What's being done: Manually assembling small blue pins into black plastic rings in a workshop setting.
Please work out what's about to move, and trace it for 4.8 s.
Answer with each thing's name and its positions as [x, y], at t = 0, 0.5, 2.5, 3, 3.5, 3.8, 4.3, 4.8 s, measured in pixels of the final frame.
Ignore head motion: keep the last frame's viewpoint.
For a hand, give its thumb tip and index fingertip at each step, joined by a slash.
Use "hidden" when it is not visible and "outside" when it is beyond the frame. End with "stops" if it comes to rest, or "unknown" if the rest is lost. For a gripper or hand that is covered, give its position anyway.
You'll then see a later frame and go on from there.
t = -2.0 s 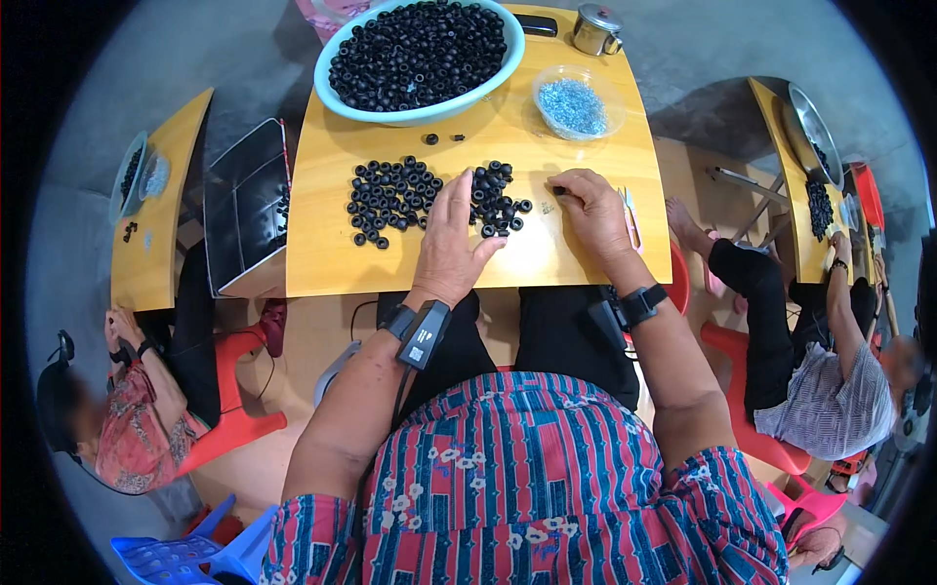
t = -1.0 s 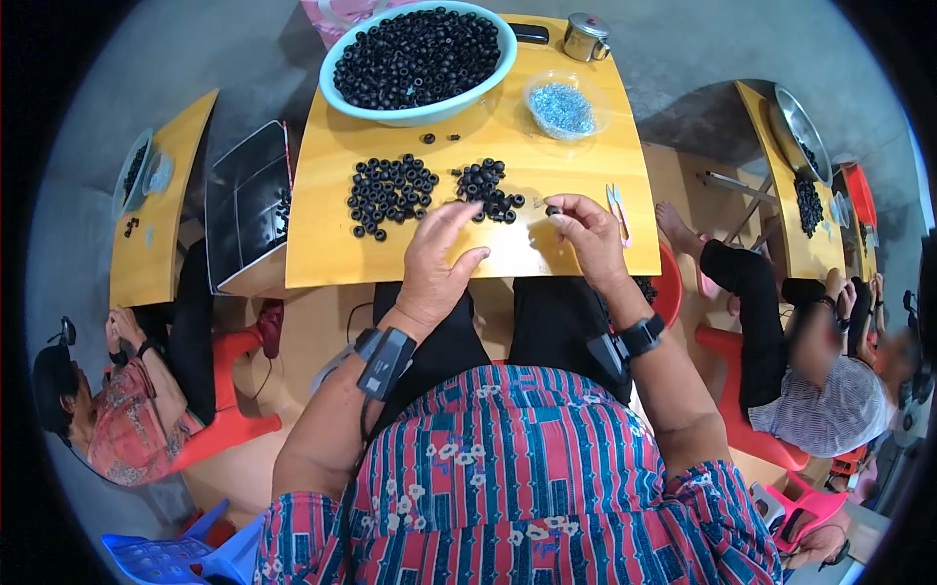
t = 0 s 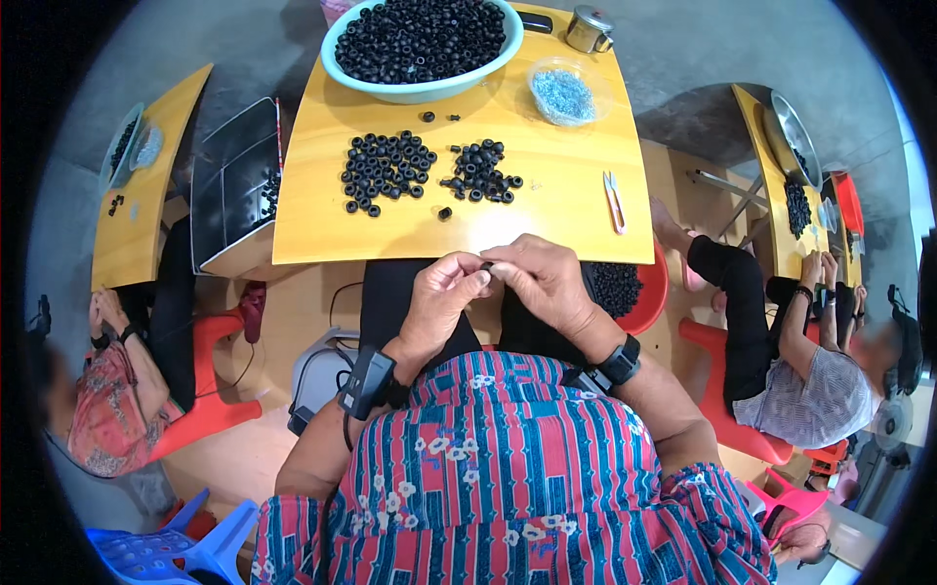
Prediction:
black plastic ring: [506, 255] [484, 285] hidden [483, 282] stops
left hand: [481, 276]/[486, 267] [479, 292]/[479, 288] unknown
right hand: [503, 263]/[495, 248] [550, 190]/[552, 183] [550, 195]/[550, 191] [547, 196]/[546, 194] [542, 207]/[543, 208] [543, 203]/[545, 204] [548, 203]/[547, 202] [557, 197]/[554, 197]

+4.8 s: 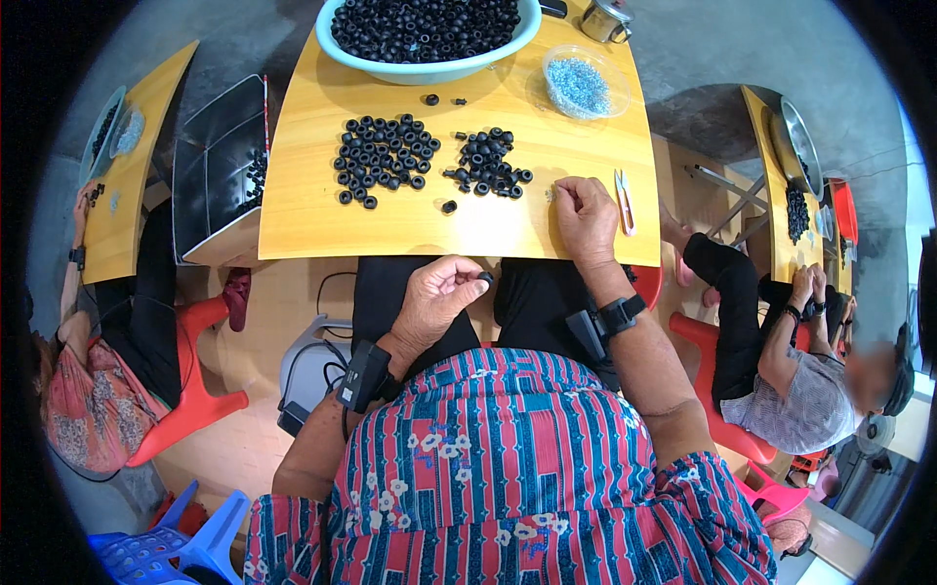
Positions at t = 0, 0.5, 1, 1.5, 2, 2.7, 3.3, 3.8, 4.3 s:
small blue metal pin: [549, 193] [547, 193] [546, 195] [551, 188] [526, 216] [485, 264] [476, 271] [476, 266] [482, 270]
right hand: [565, 191]/[562, 191] [561, 203]/[560, 198] [559, 200]/[559, 194] [559, 195]/[558, 193] [561, 188]/[561, 186] [503, 265]/[497, 256] [492, 271]/[480, 259] [521, 216]/[515, 206] [514, 200]/[514, 193]

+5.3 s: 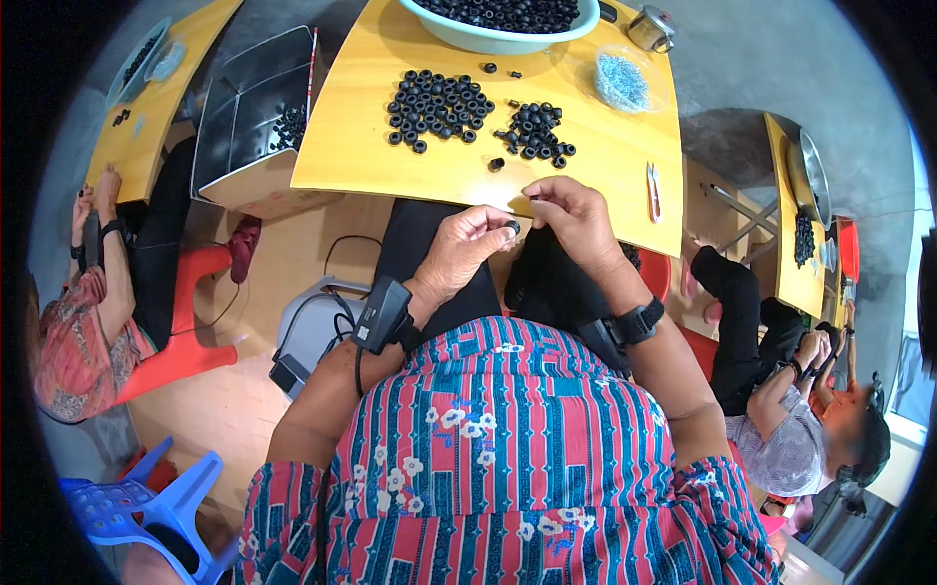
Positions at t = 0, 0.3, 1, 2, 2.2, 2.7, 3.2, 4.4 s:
small black plastic plug: [534, 199] [531, 209] [530, 212] [526, 217] [524, 218] [524, 221] stops
right hand: [537, 205]/[530, 190] [535, 210]/[527, 202] [535, 215]/[527, 203] [532, 219]/[523, 209] [531, 220]/[522, 210] [531, 223]/[522, 215] [532, 224]/[523, 211] [531, 227]/[520, 219]

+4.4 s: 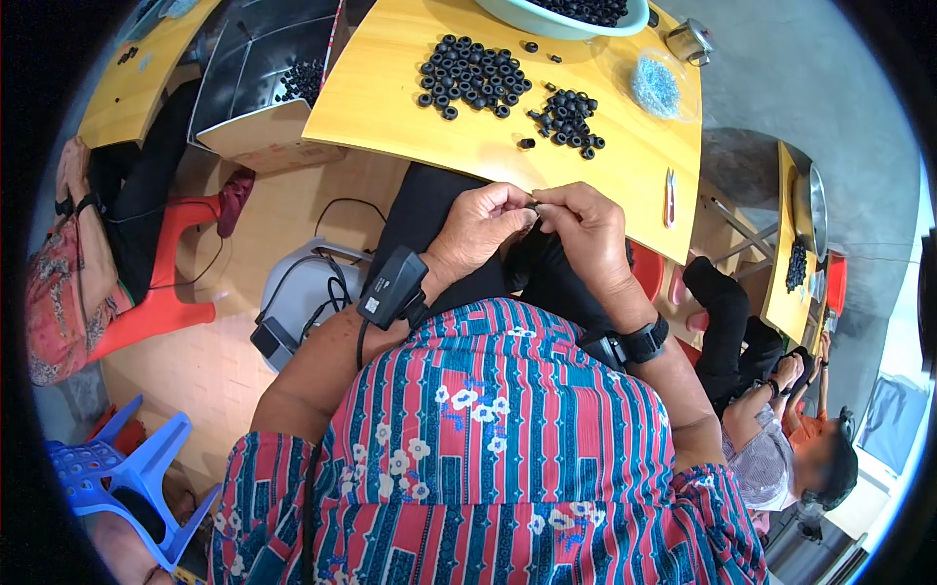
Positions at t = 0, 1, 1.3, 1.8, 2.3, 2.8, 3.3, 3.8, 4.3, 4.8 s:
black plastic ring: [531, 211] [534, 217] [537, 219] [538, 229] [539, 228] [535, 225] [531, 226] [537, 224] [726, 247] hidden
small black plastic plug: [537, 208] [540, 217] [543, 219] [544, 229] [545, 230] hidden hidden hidden hidden hidden
left hand: [528, 219]/[532, 213] [531, 223]/[539, 213] [531, 228]/[538, 216] [536, 237]/[542, 225] [535, 235]/[546, 222] [538, 242]/[548, 204] [542, 241]/[546, 211] [542, 234]/[557, 206] [528, 231]/[537, 208] [522, 241]/[537, 218]
right hand: [548, 211]/[538, 201] [551, 210]/[545, 210] [556, 214]/[540, 218] [556, 224]/[542, 234] [556, 223]/[538, 231] [538, 238]/[531, 227] [538, 238]/[527, 222] [538, 234]/[530, 222] [723, 252]/[722, 243] [695, 255]/[702, 247]

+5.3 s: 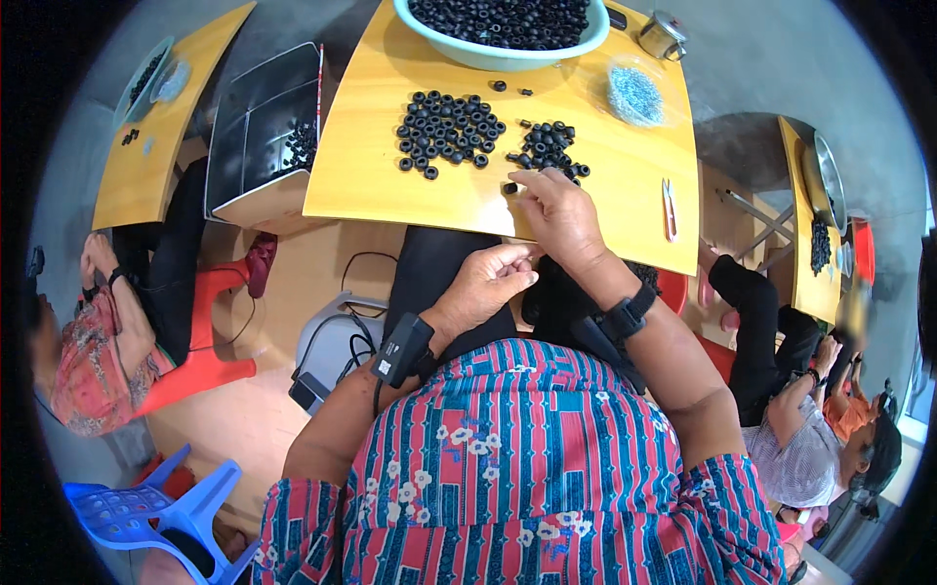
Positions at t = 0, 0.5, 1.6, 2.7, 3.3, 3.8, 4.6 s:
black plastic ring: [509, 189] [526, 211] [530, 258] [538, 270] [533, 262] [529, 255] [526, 249]
small blue metal pin: hidden hidden hidden hidden [599, 140] [540, 245] [532, 245]
left hand: [532, 278]/[540, 251] [524, 258]/[528, 238] [521, 270]/[525, 257] [529, 284]/[534, 269] [527, 274]/[532, 260] [524, 260]/[529, 248] [523, 250]/[529, 241]
right hand: [528, 201]/[518, 180] [535, 222]/[536, 210] [619, 146]/[623, 126] [587, 120]/[581, 114] [602, 145]/[609, 141] [554, 242]/[555, 242] [537, 250]/[542, 249]

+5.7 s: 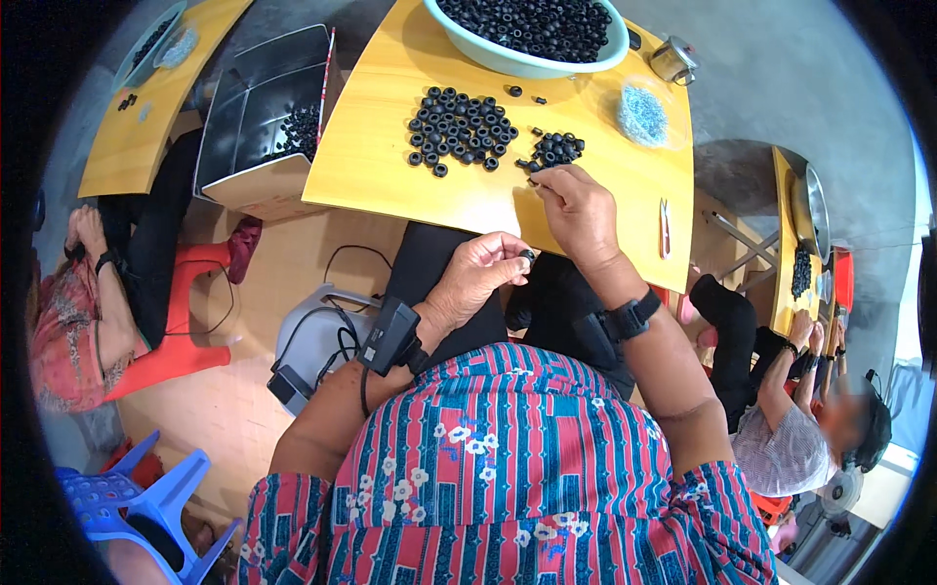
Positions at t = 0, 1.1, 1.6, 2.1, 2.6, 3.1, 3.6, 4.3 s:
small black plastic plug: [533, 183] [541, 200] [534, 237] [533, 241] stops
right hand: [548, 189]/[540, 178] [549, 203]/[538, 192] [539, 242]/[532, 228] [540, 246]/[533, 230] [541, 246]/[533, 234] stops

